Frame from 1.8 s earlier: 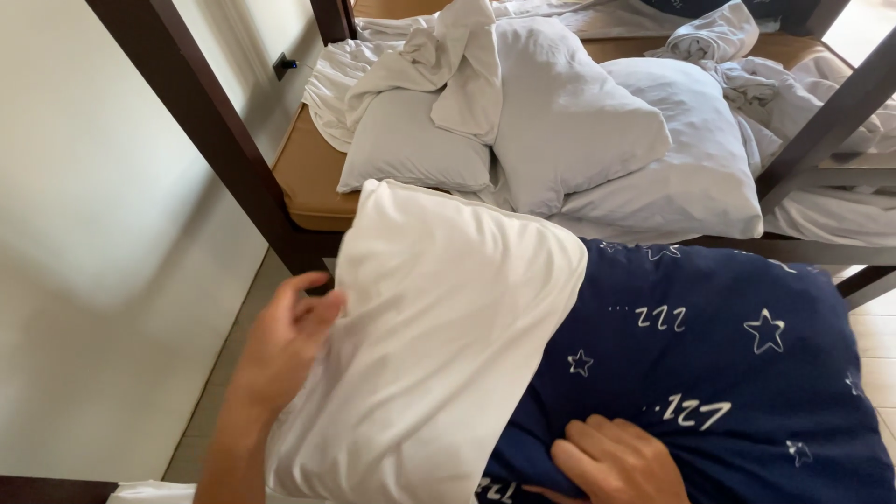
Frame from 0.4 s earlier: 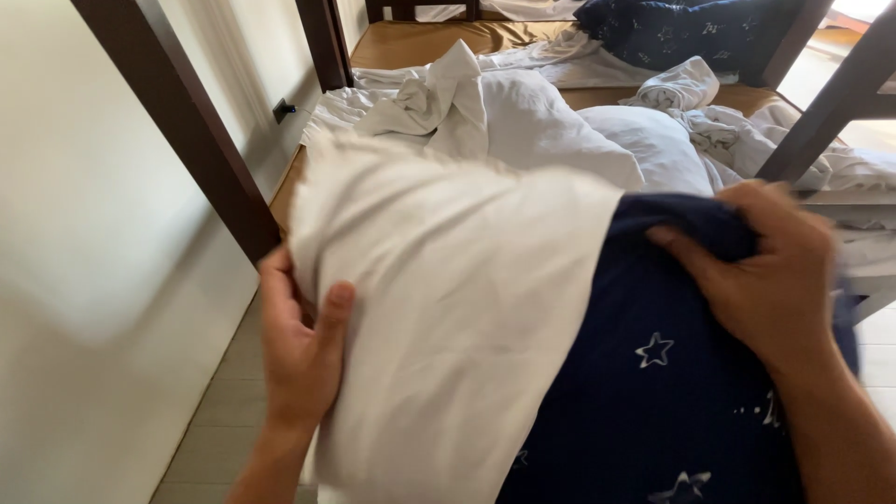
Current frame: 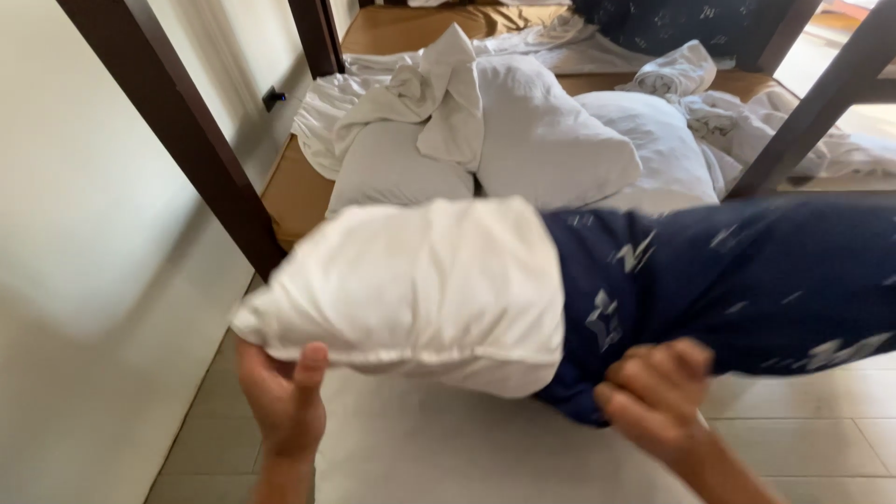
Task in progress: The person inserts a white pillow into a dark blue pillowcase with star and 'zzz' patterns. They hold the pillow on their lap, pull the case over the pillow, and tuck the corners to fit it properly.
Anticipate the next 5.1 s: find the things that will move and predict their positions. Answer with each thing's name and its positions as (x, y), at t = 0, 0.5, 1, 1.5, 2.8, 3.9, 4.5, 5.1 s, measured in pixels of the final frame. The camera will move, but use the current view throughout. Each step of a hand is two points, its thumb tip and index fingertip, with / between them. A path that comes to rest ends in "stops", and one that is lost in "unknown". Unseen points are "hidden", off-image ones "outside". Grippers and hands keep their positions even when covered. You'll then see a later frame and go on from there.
navy pillow with star and zzz cover: (700, 287) (655, 356) (658, 368) (655, 403) (653, 400) (596, 383) (626, 400) (611, 389)
white pillowcase: (420, 294) (432, 333) (398, 353) (405, 371) (408, 378) (372, 381) (396, 361) (390, 352)
left hand: (316, 348)/(284, 303) (339, 387)/(336, 395) (213, 409)/(228, 397) (320, 352)/(278, 335) (374, 259)/(358, 245) (176, 455)/(191, 451) (484, 419)/(435, 343) (457, 419)/(417, 357)
right hand: (599, 377)/(599, 393) (542, 438)/(582, 359) (560, 469)/(567, 451) outside (543, 384)/(576, 406) (547, 323)/(579, 346) (553, 346)/(578, 356) (498, 300)/(513, 270)

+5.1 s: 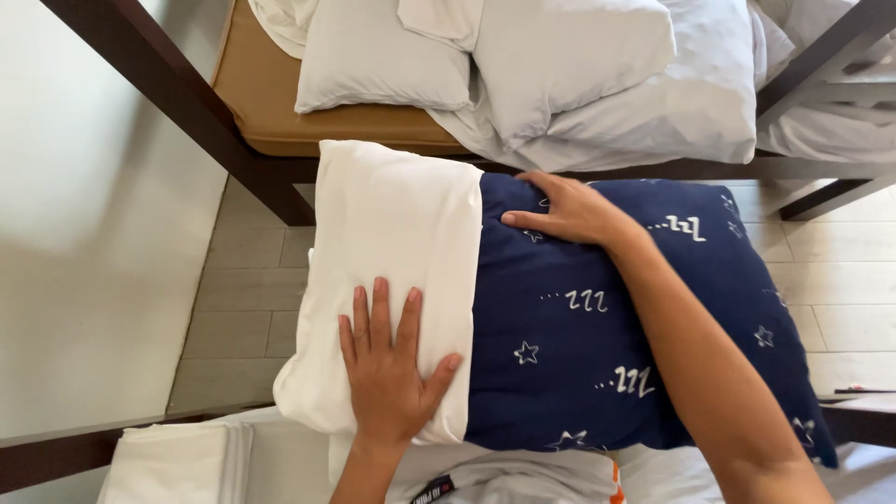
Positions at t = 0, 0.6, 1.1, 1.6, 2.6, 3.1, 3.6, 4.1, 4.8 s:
navy pillow with star and zzz cover: (623, 315) (765, 183) (649, 267) (601, 266) (624, 263) (634, 260) (628, 267) stops
white pillowcase: (385, 287) (507, 100) (408, 253) (398, 270) (384, 264) (393, 260) (391, 269) stops
left hand: (461, 354)/(416, 292) (428, 374)/(386, 337) (368, 345)/(310, 305) (373, 345)/(352, 320) (229, 313)/(215, 314) (408, 309)/(401, 297) (405, 359)/(400, 369) (386, 371)/(365, 349) (279, 335)/(281, 319)
right hand: (506, 221)/(521, 180) (735, 255)/(792, 208) (543, 346)/(528, 341) (499, 347)/(516, 275) (502, 347)/(513, 335) (508, 355)/(519, 339) (506, 354)/(518, 340) (514, 347)/(526, 338) (514, 355)/(530, 346)

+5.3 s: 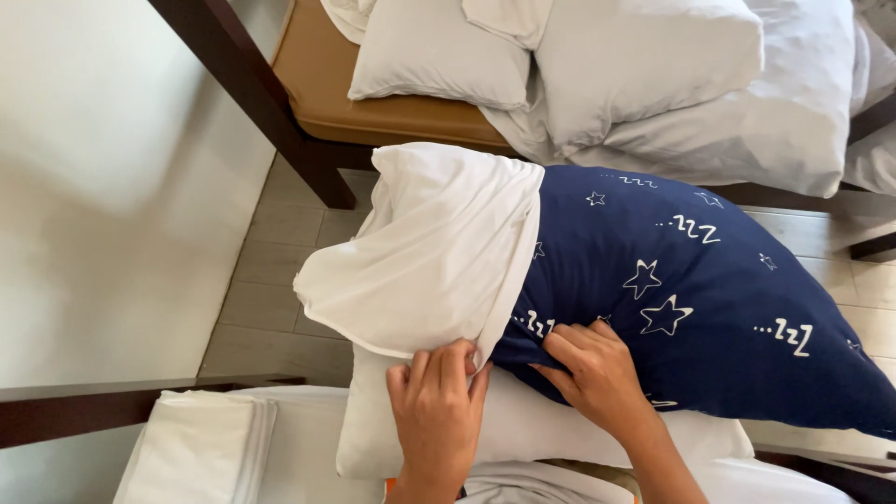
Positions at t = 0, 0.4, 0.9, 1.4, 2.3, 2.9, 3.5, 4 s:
navy pillow with star and zzz cover: (672, 294) (680, 297) (686, 295) (705, 308) (677, 327) (684, 327) (850, 273) (698, 294)
white pillowcase: (427, 255) (442, 258) (440, 259) (440, 282) (414, 278) (424, 289) (464, 201) (444, 270)
left hand: (485, 365)/(472, 347) (488, 366)/(491, 376) (525, 323)/(524, 287) (523, 344)/(500, 290) (293, 40)/(282, 54) (498, 280)/(458, 214) (489, 335)/(389, 246) (395, 271)/(385, 264)
right hand: (535, 364)/(556, 358) (539, 372)/(553, 360) (532, 384)/(544, 369) (550, 258)/(567, 245) (534, 271)/(540, 274) (551, 206)/(573, 170) (735, 160)/(774, 209) (576, 368)/(575, 367)

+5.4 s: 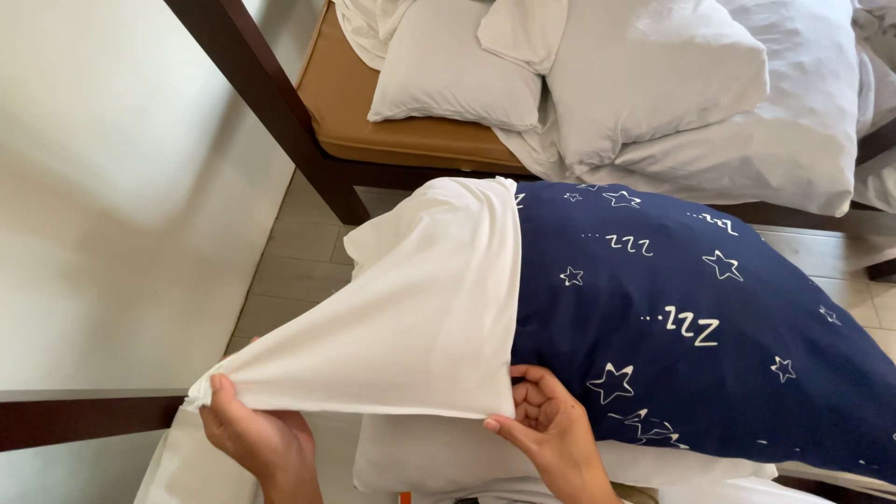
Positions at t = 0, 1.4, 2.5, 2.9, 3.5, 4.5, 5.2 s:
navy pillow with star and zzz cover: (672, 322) (677, 321) (654, 297) (667, 328) (680, 342) (705, 294) (693, 341)
white pillowcase: (413, 315) (425, 319) (397, 338) (426, 333) (430, 332) (415, 291) (441, 331)
left hand: (215, 383)/(234, 355) (322, 385)/(323, 375) (155, 379)/(151, 372) (448, 370)/(409, 314) (475, 402)/(432, 335) (315, 310)/(303, 260) (381, 384)/(372, 390)
right hand: (488, 423)/(505, 376) (535, 444)/(529, 430) (540, 457)/(536, 439) (511, 479)/(544, 489) (587, 372)/(581, 333) (574, 410)/(571, 410) (516, 465)/(519, 461)

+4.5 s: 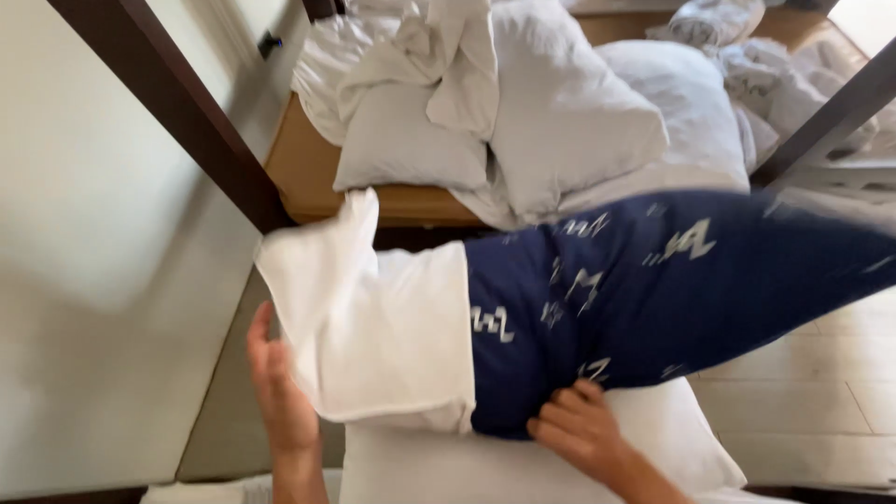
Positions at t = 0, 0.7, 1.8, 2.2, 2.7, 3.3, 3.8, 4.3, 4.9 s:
navy pillow with star and zzz cover: (630, 301) (630, 346) (617, 344) (610, 343) (624, 329) (653, 331) (640, 340) (638, 361) (663, 369)
white pillowcase: (378, 325) (409, 363) (373, 375) (396, 372) (400, 324) (442, 310) (402, 344) (365, 377) (424, 372)
left hand: (283, 349)/(272, 306) (354, 421)/(346, 428) (213, 399)/(214, 416) (433, 396)/(390, 344) (426, 407)/(381, 351) (356, 352)/(370, 345) (261, 410)/(216, 418) (130, 465)/(159, 384) (421, 395)/(385, 353)
right hand: (533, 421)/(530, 421) (487, 484)/(490, 480) outside (518, 405)/(513, 383) (552, 237)/(583, 234) (562, 430)/(555, 408) (499, 441)/(496, 416) outside/(502, 483) (571, 275)/(583, 229)

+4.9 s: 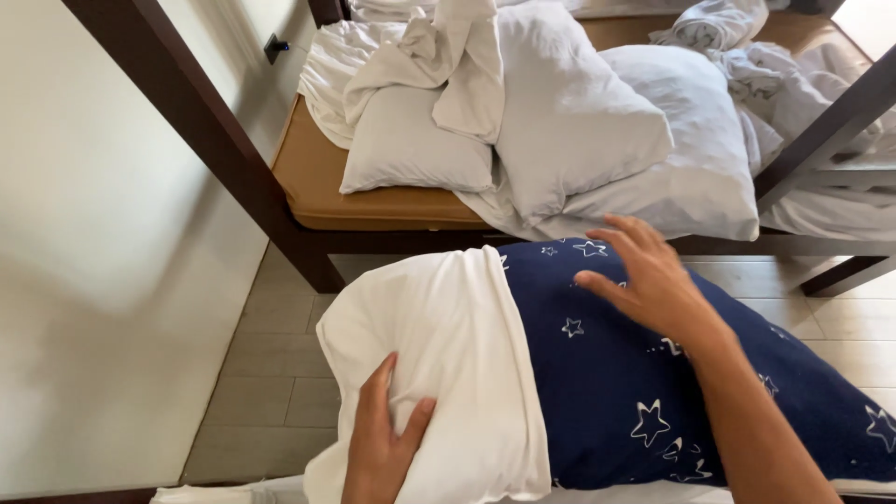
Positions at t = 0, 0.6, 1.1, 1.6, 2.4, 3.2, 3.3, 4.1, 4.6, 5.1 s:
navy pillow with star and zzz cover: (672, 371) (730, 225) (672, 376) (666, 347) (662, 259) (628, 333) (620, 336) (612, 370) (623, 364) (600, 371)
white pillowcase: (434, 378) (409, 212) (431, 370) (408, 356) (387, 291) (418, 358) (416, 361) (397, 360) (408, 365) (366, 366)
left hand: (432, 401)/(395, 360) (277, 340)/(259, 355) (334, 383)/(310, 341) (228, 453)/(228, 423) (125, 401)/(149, 393) (381, 367)/(385, 395) (356, 370)/(369, 396) (355, 305)/(349, 284) (389, 330)/(378, 310) (271, 324)/(293, 330)
right hand: (578, 279)/(589, 234) (773, 312)/(757, 299) (569, 478)/(571, 468) (558, 426)/(580, 392) (682, 305)/(695, 313) (527, 318)/(544, 290) (525, 322)/(541, 310) (541, 438)/(571, 438) (538, 295)/(543, 251) (571, 310)/(593, 303)

